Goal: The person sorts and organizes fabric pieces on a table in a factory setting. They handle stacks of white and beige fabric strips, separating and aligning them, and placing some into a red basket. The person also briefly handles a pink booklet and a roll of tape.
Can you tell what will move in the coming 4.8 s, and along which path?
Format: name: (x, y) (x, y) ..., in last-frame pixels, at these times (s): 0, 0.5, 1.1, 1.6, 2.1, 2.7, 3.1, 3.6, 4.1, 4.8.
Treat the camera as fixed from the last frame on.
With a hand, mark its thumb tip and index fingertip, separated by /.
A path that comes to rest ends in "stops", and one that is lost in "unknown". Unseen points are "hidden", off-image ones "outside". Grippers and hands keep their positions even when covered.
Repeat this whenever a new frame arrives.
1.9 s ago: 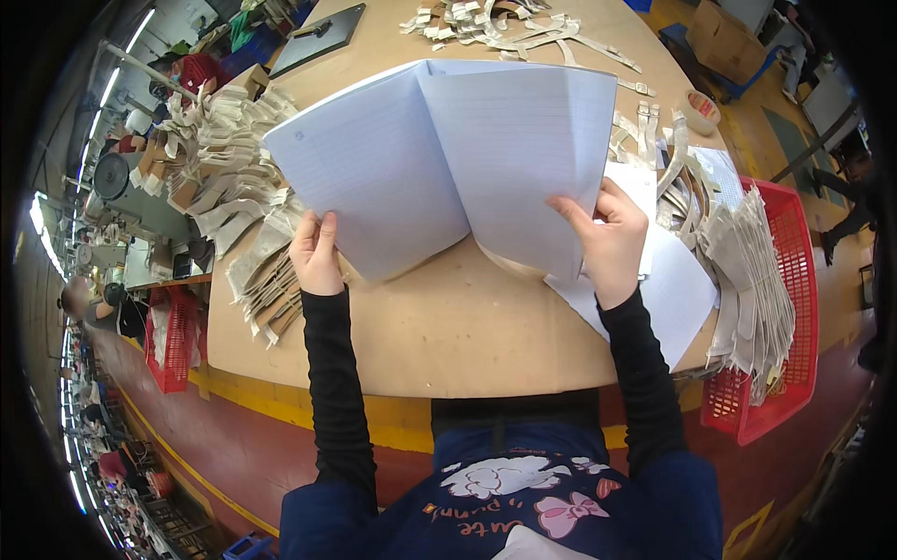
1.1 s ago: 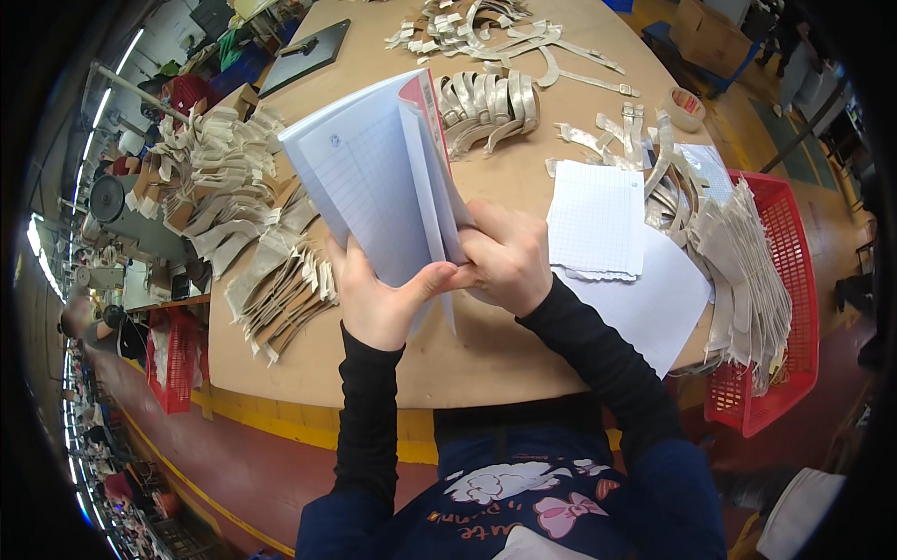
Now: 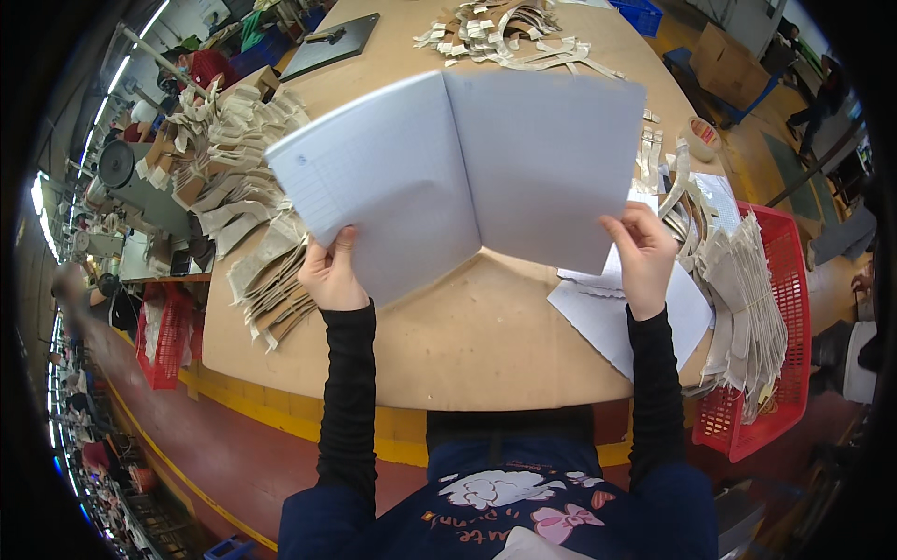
pink notebook: (460, 171) (463, 178) (446, 189) (477, 179) (440, 127) (417, 109) (408, 95) (452, 103) (459, 105) (445, 103)
left hand: (347, 226)/(343, 218) (364, 239)/(356, 229) (474, 271)/(428, 240) (321, 220)/(344, 208) (280, 203)/(247, 170) (341, 138)/(353, 114) (296, 148)/(308, 129) (337, 139)/(343, 116) (346, 135)/(339, 111) (265, 135)/(280, 92)
right hand: (603, 220)/(611, 221) (604, 240)/(606, 235) (476, 284)/(511, 279) (609, 189)/(638, 226) (574, 161)/(617, 106) (488, 125)/(477, 79) (500, 122)/(480, 93) (545, 104)/(523, 82) (539, 117)/(531, 101) (585, 94)/(606, 61)

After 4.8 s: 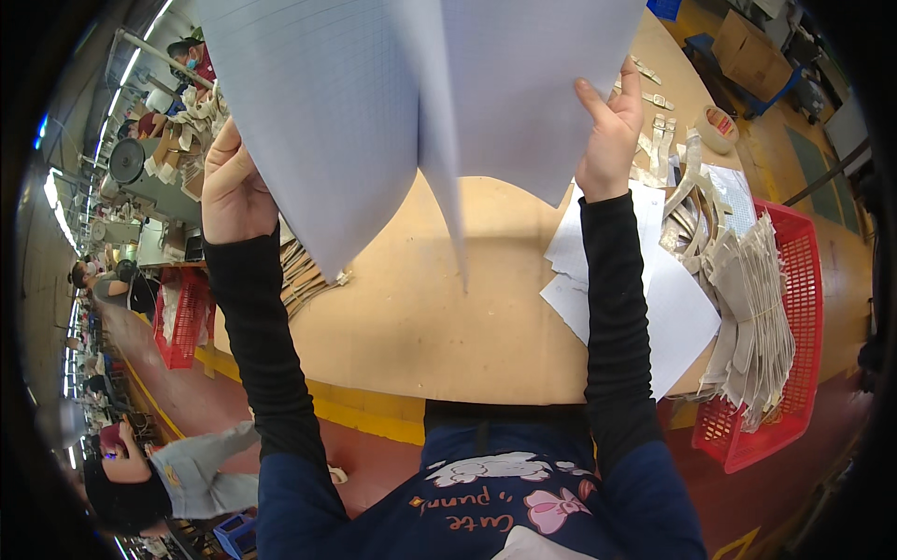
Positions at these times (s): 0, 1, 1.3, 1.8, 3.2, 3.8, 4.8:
pink notebook: (421, 98) (418, 107) (417, 107) (419, 107) (463, 57) (455, 141) (458, 130)
left hand: (246, 144)/(257, 100) (230, 131)/(254, 91) (223, 146)/(241, 107) (219, 147)/(236, 104) (306, 55)/(330, 30) (500, 233)/(499, 185) (211, 315)/(195, 283)
right hand: (580, 81)/(604, 44) (591, 92)/(604, 55) (599, 84)/(604, 55) (608, 86)/(611, 59) (628, 70)/(604, 50) (499, 99)/(494, 80) (526, 156)/(478, 133)

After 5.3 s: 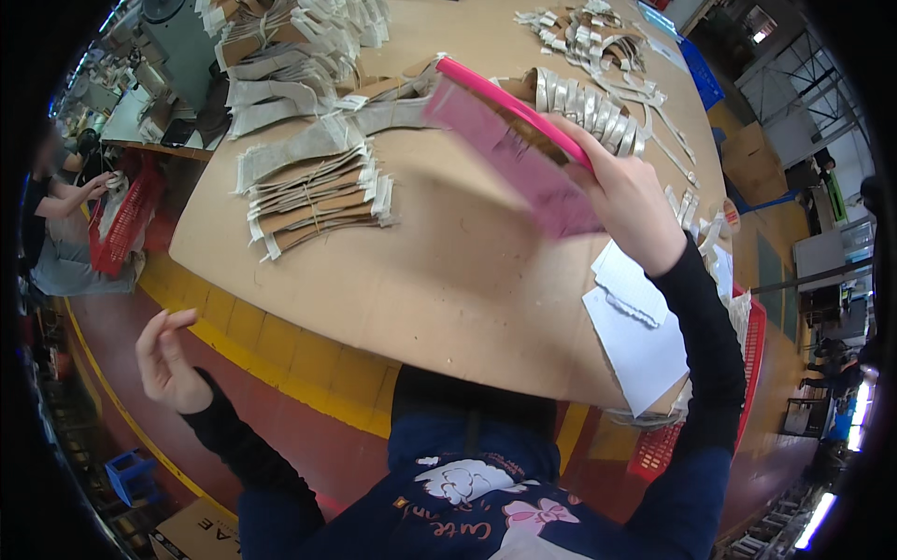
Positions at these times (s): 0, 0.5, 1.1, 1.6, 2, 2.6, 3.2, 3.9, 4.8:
pink notebook: (516, 144) (304, 363) (366, 428) (492, 284) (474, 262) stops
stack of torn notebook pages: (626, 283) (626, 283) (626, 283) (626, 264) (635, 253) (633, 385) (640, 396) (576, 380) (628, 357)
loose white paper sheet: (639, 350) (639, 350) (639, 350) (639, 350) (639, 350) (659, 299) (666, 376) (629, 360) (647, 347)
left hand: (162, 330)/(160, 308) (85, 460)/(68, 433) (321, 482)/(318, 397) (418, 308)/(417, 285) (430, 289)/(417, 250) (608, 312)/(597, 294) (631, 387)/(634, 377) (587, 353)/(601, 328) (596, 345)/(595, 342)
right hand: (578, 176)/(556, 130) (459, 409)/(406, 354) (401, 431)/(376, 417) (660, 271)/(688, 258) (660, 273)/(703, 251) (660, 402)/(671, 390) (651, 408)/(664, 393) (642, 370)/(659, 342) (643, 371)/(657, 359)

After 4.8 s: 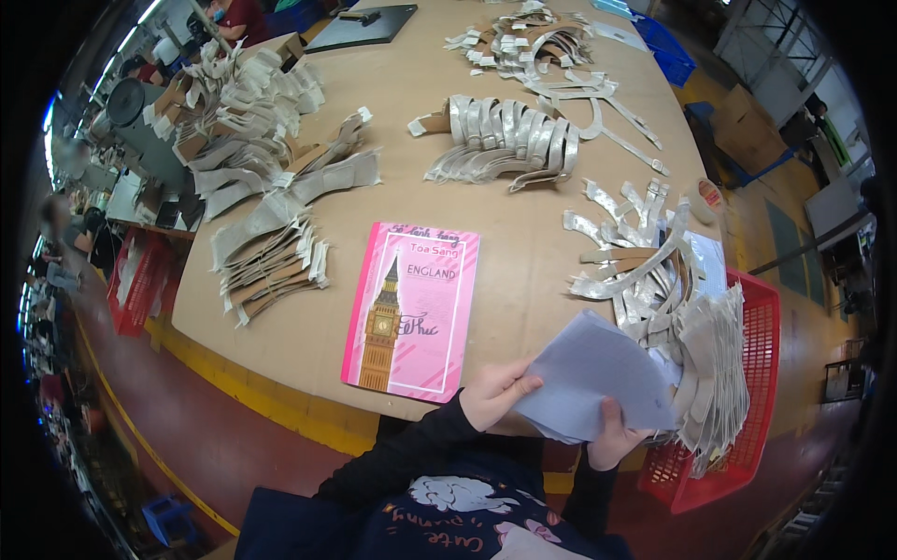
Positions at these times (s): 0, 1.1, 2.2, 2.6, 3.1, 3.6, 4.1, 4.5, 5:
pink notebook: (411, 311) (411, 311) (411, 311) (411, 311) (411, 309) (400, 309) (421, 318) (421, 336) (166, 292)
stack of torn notebook pages: (596, 381) (621, 374) (526, 385) (518, 373) (583, 345) (511, 323) hidden hidden hidden
loose white paper sheet: (596, 375) (626, 369) (522, 380) (522, 370) (589, 340) (510, 322) hidden hidden hidden
left hand: (536, 379)/(541, 373) (546, 399)/(547, 399) (471, 319)/(497, 320) (450, 306)/(481, 306) (476, 335)/(454, 278) (353, 315)/(316, 265) (369, 314)/(351, 290) (425, 348)/(413, 306) (193, 298)/(194, 302)
right hand: (601, 400)/(618, 385) (632, 392)/(647, 379) (547, 404)/(550, 400) (543, 401)/(542, 396) (604, 376)/(600, 368) (536, 359)/(535, 338) (506, 374)/(518, 333) (516, 363)/(524, 327) (494, 357)/(488, 339)

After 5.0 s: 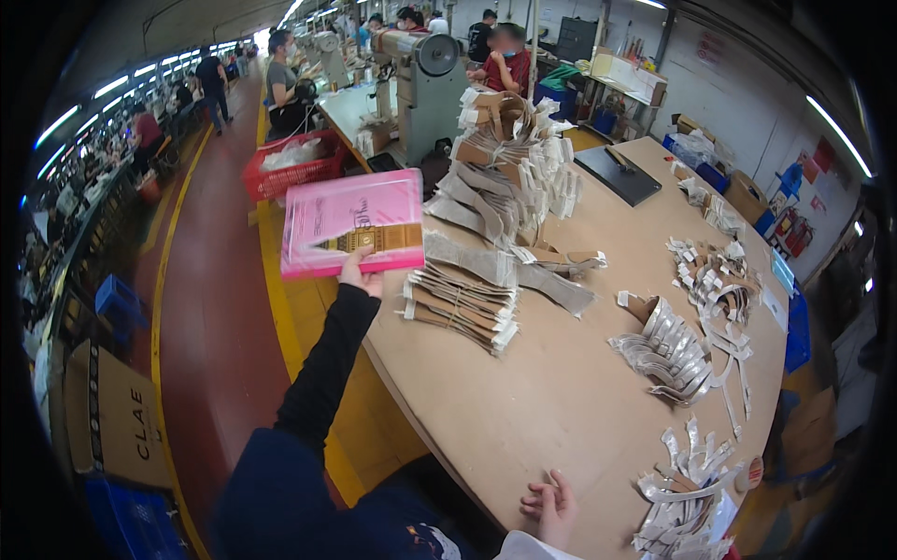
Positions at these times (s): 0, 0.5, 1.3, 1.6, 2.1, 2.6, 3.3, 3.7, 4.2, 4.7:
pink notebook: (353, 221) (365, 233) (360, 230) (374, 231) stops
bundle of tan-backed fabric pieces: (462, 304) (462, 304) (462, 304) (462, 304) (477, 296) (472, 293) (454, 278) (447, 275) (456, 271) (456, 271)
left hand: (367, 249)/(363, 251) (385, 242)/(388, 243) (387, 244)/(384, 229) (423, 286)/(427, 249) (453, 306)/(468, 273) (456, 304)/(479, 272) (448, 300)/(464, 253) (437, 288)/(445, 254) (496, 316)/(508, 308) (566, 392)/(578, 391)
right hand: (547, 489)/(550, 475) (545, 491)/(546, 478) (547, 494)/(548, 480) (542, 494)/(544, 481) (541, 493)/(540, 481) (543, 494)/(542, 481) (546, 496)/(544, 483) (542, 495)/(540, 481) (558, 499)/(579, 479) outside

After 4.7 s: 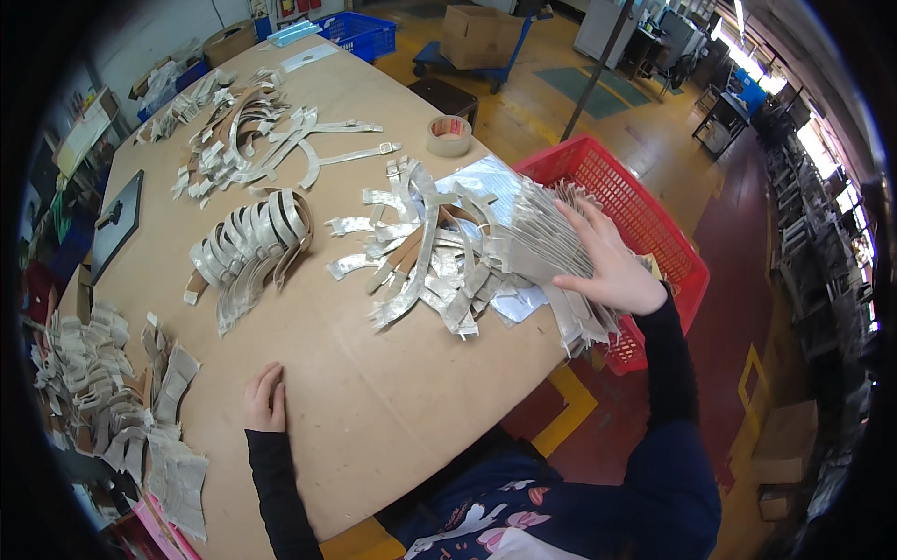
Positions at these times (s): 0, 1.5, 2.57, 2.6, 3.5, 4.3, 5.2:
banded bundle of beige fabric pieces: (563, 256) (485, 300) (313, 412) (312, 407) (234, 501) (225, 495) (225, 497)
banded bundle of beige fabric pieces: hidden hidden (553, 262) (551, 257) (424, 258) (220, 406) (213, 394)
left hand: (278, 385)/(277, 371) (303, 391)/(296, 366) (254, 414)/(310, 374) (253, 414)/(308, 373) (265, 525)/(200, 484) (256, 517)/(197, 483) (234, 499)/(197, 482)
right hand: (559, 279)/(567, 198) (520, 290)/(465, 287) (546, 292)/(568, 226) (547, 289)/(571, 223) (471, 345)/(446, 275) (255, 421)/(211, 398) (251, 399)/(215, 344)

